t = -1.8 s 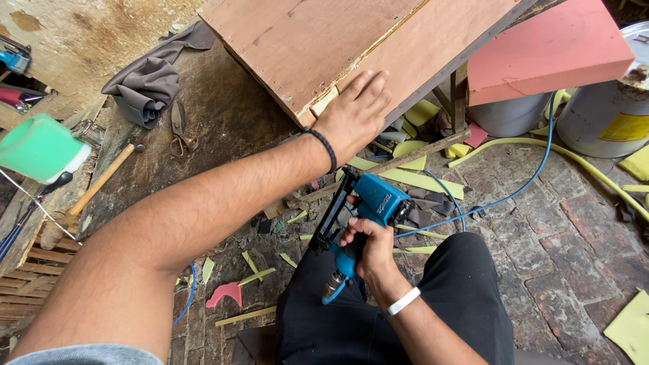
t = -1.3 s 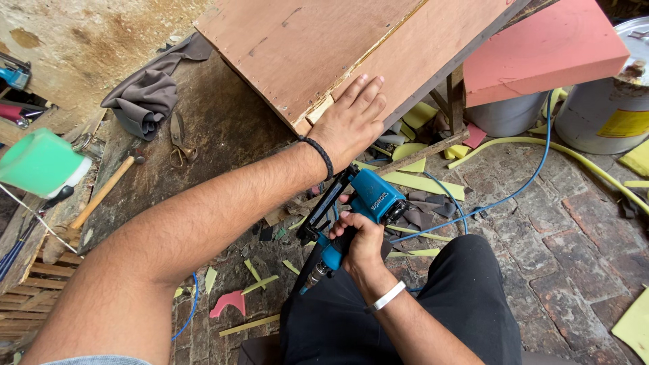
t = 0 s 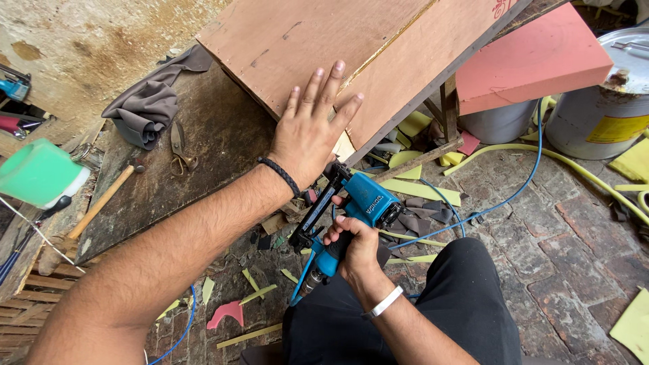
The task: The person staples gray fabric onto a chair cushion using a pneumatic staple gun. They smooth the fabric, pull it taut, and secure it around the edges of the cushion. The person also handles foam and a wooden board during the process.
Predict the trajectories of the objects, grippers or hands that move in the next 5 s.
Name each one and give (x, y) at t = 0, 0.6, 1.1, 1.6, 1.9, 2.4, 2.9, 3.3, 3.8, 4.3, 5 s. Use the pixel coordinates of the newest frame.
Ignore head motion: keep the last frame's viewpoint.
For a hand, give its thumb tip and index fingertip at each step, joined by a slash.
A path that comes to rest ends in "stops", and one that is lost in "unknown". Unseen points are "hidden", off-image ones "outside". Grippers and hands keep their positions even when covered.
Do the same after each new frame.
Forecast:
blue pneumatic staple gun: (350, 213) (339, 214) (342, 217) (335, 212) (339, 211) (375, 228) (375, 220) (379, 214) (401, 234) (424, 220) (430, 21)
plywood frame with yellow foam padding: (355, 46) (355, 46) (355, 46) (342, 53) (340, 55) (347, 56) (345, 60) (343, 59) (360, 56) (374, 28) (320, 18)
left hand: (323, 138)/(360, 91) (330, 134)/(356, 90) (330, 127)/(357, 92) (337, 118)/(340, 66) (337, 118)/(343, 68) (343, 115)/(349, 65) (343, 113)/(348, 67) (343, 112)/(346, 67) (365, 109)/(360, 74) (366, 108)/(371, 77) (381, 139)/(389, 123)
right hand: (340, 219)/(333, 200) (330, 217)/(326, 197) (333, 223)/(328, 202) (321, 215)/(320, 192) (327, 214)/(326, 194) (365, 234)/(355, 215) (368, 227)/(355, 209) (373, 221)/(360, 209) (402, 236)/(386, 223) (415, 230)/(398, 205) (419, 41)/(418, 18)

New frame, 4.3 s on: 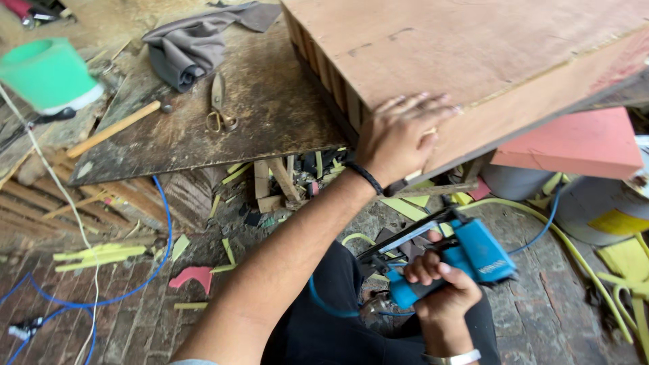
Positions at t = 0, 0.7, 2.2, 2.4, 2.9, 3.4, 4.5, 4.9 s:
blue pneumatic staple gun: (454, 259) (520, 66) (491, 47) (544, 42) outside outside (521, 5) (535, 10)
plywood frame with yellow foam padding: (472, 61) (418, 30) outside outside outside outside outside outside
left hand: (434, 134)/(455, 108) (440, 169)/(455, 157) (295, 105)/(299, 76) (289, 106)/(293, 81) (545, 65)/(553, 38) outside (369, 268)/(368, 255) (329, 201)/(283, 219)
right hand: (444, 266)/(430, 235) (505, 88)/(506, 65) (493, 90)/(474, 46) (541, 88)/(528, 40) outside outside (522, 60)/(483, 31) (536, 68)/(503, 32)

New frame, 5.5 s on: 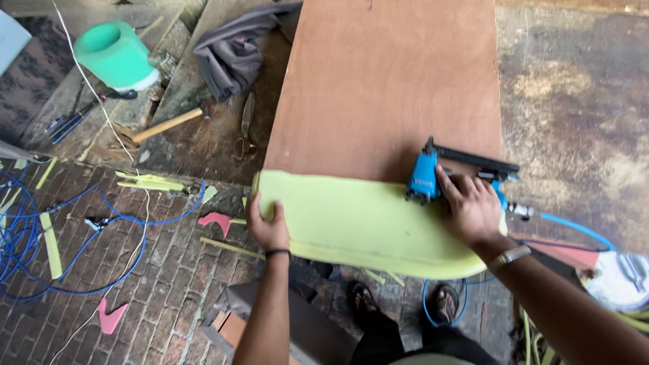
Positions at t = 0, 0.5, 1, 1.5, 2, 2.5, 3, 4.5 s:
blue pneumatic staple gun: (451, 177) (443, 175) (520, 156) (521, 182) (536, 190) stops
plywood frame with yellow foam padding: (385, 122) (380, 119) (394, 128) (410, 126) (410, 126) (371, 124) (363, 123) (333, 59)
gray fabric cover: (233, 51) (233, 51) (233, 51) (233, 51) (233, 51) (233, 51) (233, 51) (221, 30)
left hand: (278, 203)/(259, 193) (322, 203)/(291, 190) (385, 236)/(379, 232) (369, 222)/(365, 224) (377, 225)/(371, 228) (319, 212)/(317, 210) (259, 207)/(259, 201) (200, 22)/(200, 17)
right hand: (445, 203)/(437, 166) (438, 196)/(428, 166) (503, 181)/(518, 145) (505, 201)/(506, 171) (471, 202)/(471, 197) (447, 210)/(456, 189) (301, 220)/(314, 179) (276, 146)/(289, 138)

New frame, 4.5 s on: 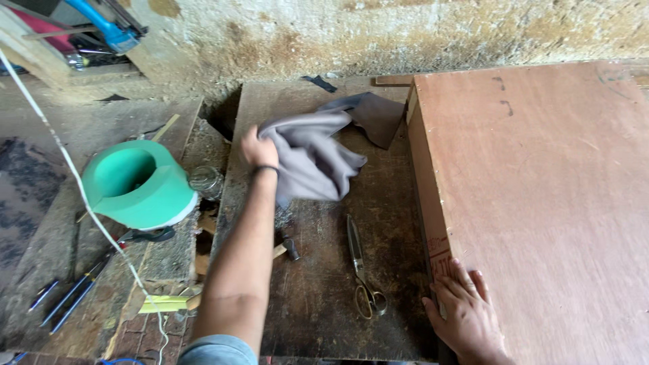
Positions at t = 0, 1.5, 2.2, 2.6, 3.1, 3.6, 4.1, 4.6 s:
plywood frame with yellow foam padding: (537, 203) outside stops
gray fabric cover: (314, 152) (604, 290) outside outside outside outside outside outside
right hand: (426, 300)/(433, 281) outside outside/(606, 361) outside (616, 324)/(642, 303) outside/(596, 341) outside/(640, 265) outside

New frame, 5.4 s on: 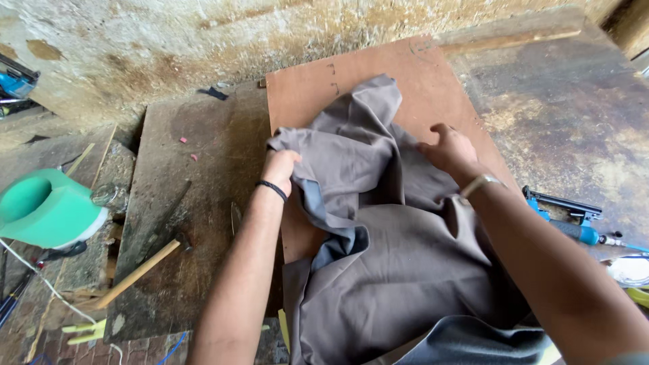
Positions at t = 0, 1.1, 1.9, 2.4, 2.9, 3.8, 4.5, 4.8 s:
gray fabric cover: (390, 228) (394, 187) (411, 224) (412, 224) (410, 225) (405, 227) (409, 239) (407, 244)
left hand: (302, 153)/(301, 141) (333, 251)/(319, 220) (309, 327)/(292, 281) (250, 283)/(260, 285) (292, 310)/(305, 309) (313, 312)/(315, 293) (295, 303)/(305, 286) (303, 317)/(314, 318)
right hand: (414, 143)/(427, 126) (387, 239)/(381, 203) (404, 364)/(396, 332) (402, 337)/(393, 312) outside/(351, 343) (364, 333)/(374, 310) (365, 351)/(374, 338) (354, 356)/(360, 335)

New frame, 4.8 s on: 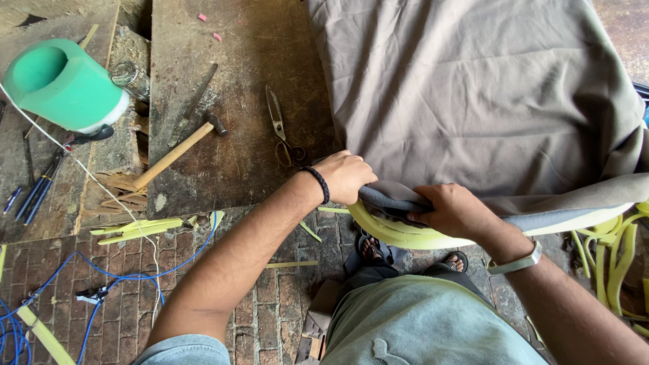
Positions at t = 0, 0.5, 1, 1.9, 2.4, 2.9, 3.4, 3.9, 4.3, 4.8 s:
gray fabric cover: (477, 106) (476, 110) (482, 105) (483, 108) (476, 101) (479, 80) (481, 78) (468, 76) stops
left hand: (352, 189)/(363, 192) (375, 212)/(374, 201) (337, 157)/(343, 153) (409, 225)/(403, 215) (421, 234)/(402, 203) (500, 195)/(492, 183) (560, 206)/(529, 187) (555, 189)/(528, 181) (569, 198)/(548, 188) (561, 195)/(540, 185)
right hand: (408, 219)/(412, 204) (405, 214)/(405, 201) (405, 217)/(411, 208) (495, 202)/(482, 191) (596, 186)/(574, 167) (619, 132)/(597, 124) (613, 146)/(596, 143) (581, 142)/(578, 143) (603, 172)/(580, 158) (604, 164)/(597, 165)

